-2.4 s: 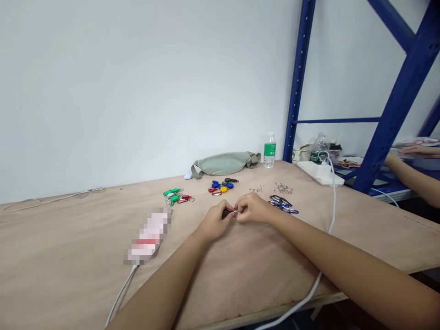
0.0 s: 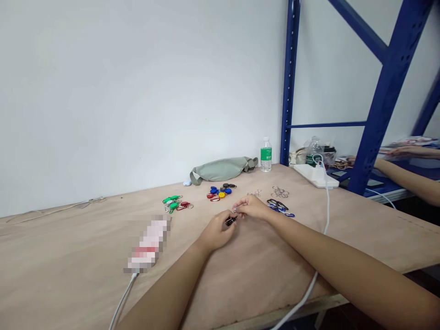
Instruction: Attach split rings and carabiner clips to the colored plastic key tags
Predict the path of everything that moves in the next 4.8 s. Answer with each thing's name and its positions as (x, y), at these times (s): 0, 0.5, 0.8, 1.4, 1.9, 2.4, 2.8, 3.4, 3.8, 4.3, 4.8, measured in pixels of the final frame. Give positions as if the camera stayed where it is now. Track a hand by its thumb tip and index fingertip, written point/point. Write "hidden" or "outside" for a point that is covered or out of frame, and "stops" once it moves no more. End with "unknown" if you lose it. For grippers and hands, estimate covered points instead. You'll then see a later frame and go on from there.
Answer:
black plastic key tag: (230, 222) (221, 217) (216, 203) (213, 200) stops
red plastic key tag: (184, 204) (184, 204) (184, 204) (194, 203) (224, 209) (224, 207) (224, 209) (226, 212) (226, 214) (224, 217) (226, 221)
red carabiner clip: (180, 208) (180, 208) (180, 208) (200, 216) (221, 224) (225, 213) (227, 213) (226, 219) (228, 219) (226, 222) (228, 209)
left hand: (235, 223)/(240, 219) (223, 217)/(229, 215) (219, 209)/(222, 202) (194, 206)/(194, 204) (222, 207)/(225, 209) (225, 210)/(225, 204) (227, 216)/(224, 209) (229, 219)/(228, 211) (229, 220)/(231, 212) (225, 222)/(225, 218) (228, 227)/(224, 224)
right hand: (235, 212)/(233, 211) (255, 192)/(253, 191) (279, 194)/(280, 191) (247, 195)/(242, 193) (226, 223)/(224, 211) (227, 219)/(228, 209) (229, 214)/(230, 215) (229, 214)/(229, 217) (230, 213)/(228, 220) (231, 205)/(230, 213) (231, 202)/(227, 206)

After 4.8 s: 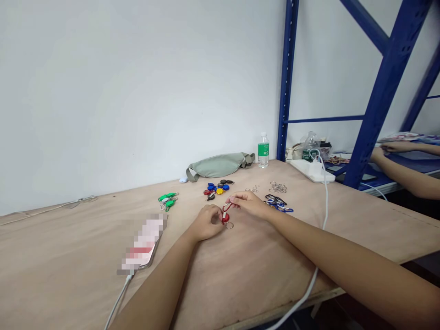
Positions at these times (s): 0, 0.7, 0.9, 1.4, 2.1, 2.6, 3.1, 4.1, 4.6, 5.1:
red plastic key tag: (225, 218) (226, 218) (225, 218) (226, 220) (226, 218) (226, 218) (225, 218) (223, 218) (222, 220) (217, 220)
red carabiner clip: (227, 206) (223, 208) (222, 208) (224, 208) (223, 206) (222, 206) (218, 202) (243, 197) (265, 212) (265, 212)
left hand: (226, 225)/(222, 222) (221, 206)/(221, 214) (220, 207)/(221, 215) (226, 206)/(226, 211) (229, 210)/(230, 204) (227, 209)/(227, 204) (223, 205)/(222, 198) (222, 217)/(226, 204) (222, 226)/(232, 216) (223, 223)/(227, 222)
right hand: (230, 199)/(225, 203) (228, 214)/(223, 209) (228, 215)/(226, 211) (231, 210)/(231, 205) (229, 205)/(231, 202) (228, 205)/(232, 205) (244, 197)/(242, 198) (243, 196)/(242, 194) (259, 200)/(257, 200) (230, 226)/(228, 228)

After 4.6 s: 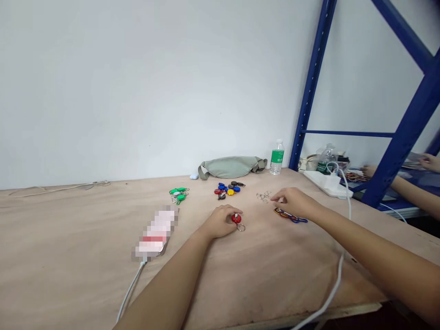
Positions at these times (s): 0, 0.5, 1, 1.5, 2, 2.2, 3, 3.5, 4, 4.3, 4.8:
red plastic key tag: (236, 218) (230, 217) (233, 210) (237, 209) (232, 207) (232, 207) (231, 208) (233, 211) (237, 215) (238, 215) (235, 212)
metal split ring: (241, 227) (239, 223) (239, 213) (243, 210) (240, 207) (240, 208) (240, 210) (242, 212) (246, 215) (246, 215) (245, 207)
left hand: (234, 224)/(244, 216) (234, 221)/(239, 221) (236, 208)/(238, 209) (243, 209)/(243, 209) (240, 207)/(239, 207) (239, 206)/(238, 208) (239, 208)/(238, 211) (241, 210)/(240, 213) (245, 214)/(247, 218) (246, 214)/(248, 218) (243, 211)/(243, 213)
right hand: (273, 204)/(270, 204) (242, 226)/(240, 227) (243, 219)/(240, 219) (246, 214)/(245, 215) (246, 214)/(242, 214) (247, 215)/(240, 216) (248, 220)/(243, 223) (250, 223)/(249, 225) (249, 221)/(248, 222) (247, 219)/(246, 217) (244, 207)/(245, 210)

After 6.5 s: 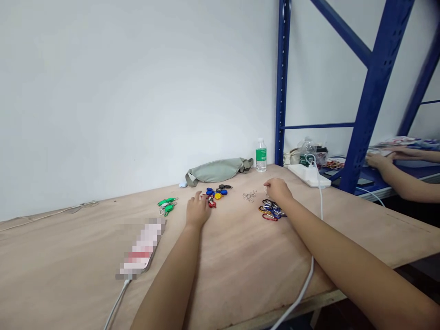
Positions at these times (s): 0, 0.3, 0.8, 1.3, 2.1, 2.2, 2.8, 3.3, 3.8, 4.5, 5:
green key tag with carabiner: (168, 208) (174, 207) (181, 204) (188, 202) (214, 214) (213, 216) (210, 223) (206, 224) (206, 221) (209, 223) (212, 224)
left hand: (206, 203)/(207, 196) (185, 209)/(173, 201) (180, 209)/(178, 207) (186, 202)/(190, 198) (219, 211)/(215, 213) (219, 212)/(215, 213) (221, 216)/(222, 215) (215, 210)/(216, 214) (219, 214)/(220, 216) (222, 218)/(223, 221) (223, 222)/(229, 225)
right hand: (269, 188)/(263, 186) (272, 192)/(267, 187) (232, 207)/(225, 209) (232, 208)/(226, 210) (227, 213)/(224, 208) (227, 210)/(226, 209) (227, 209)/(228, 206) (226, 220)/(220, 214) (227, 225)/(224, 226) (234, 228)/(233, 228) (231, 226)/(231, 226)

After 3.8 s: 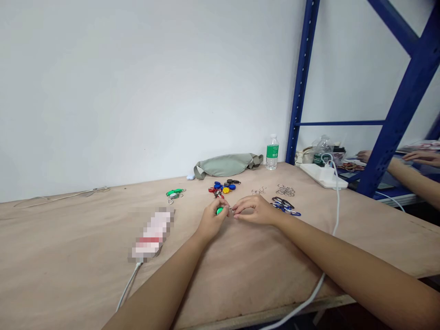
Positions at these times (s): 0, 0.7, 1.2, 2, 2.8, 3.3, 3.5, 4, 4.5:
green key tag with carabiner: (220, 211) (223, 213) (226, 214) (227, 216) (228, 216) (226, 210) (223, 208) (228, 202) (231, 206)
left hand: (228, 206)/(229, 208) (232, 210)/(233, 213) (233, 214)/(239, 217) (233, 215)/(236, 219) (232, 213)/(232, 219) (230, 207)/(232, 210) (220, 204)/(224, 200) (228, 204)/(224, 198) (235, 214)/(232, 202)
right hand: (237, 217)/(234, 218) (243, 221)/(242, 221) (240, 218)/(240, 218) (233, 207)/(237, 210) (233, 210)/(239, 210) (266, 189)/(264, 190) (285, 189)/(281, 189) (231, 215)/(231, 217) (235, 210)/(237, 212)

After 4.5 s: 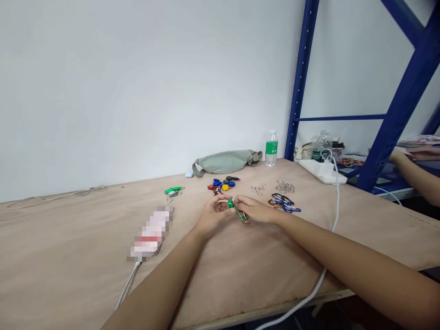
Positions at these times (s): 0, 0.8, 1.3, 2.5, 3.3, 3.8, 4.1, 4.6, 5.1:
left hand: (235, 211)/(232, 199) (238, 214)/(233, 202) (228, 211)/(227, 205) (222, 200)/(224, 195) (241, 209)/(238, 201) (240, 207)/(233, 202) (240, 207)/(232, 202) (239, 210)/(237, 201) (243, 207)/(236, 194)
right hand: (235, 207)/(237, 210) (234, 205)/(238, 213) (237, 207)/(238, 212) (238, 196)/(237, 196) (237, 199)/(240, 198) (238, 204)/(237, 205) (239, 204)/(238, 208) (266, 191)/(261, 191) (243, 197)/(243, 193)

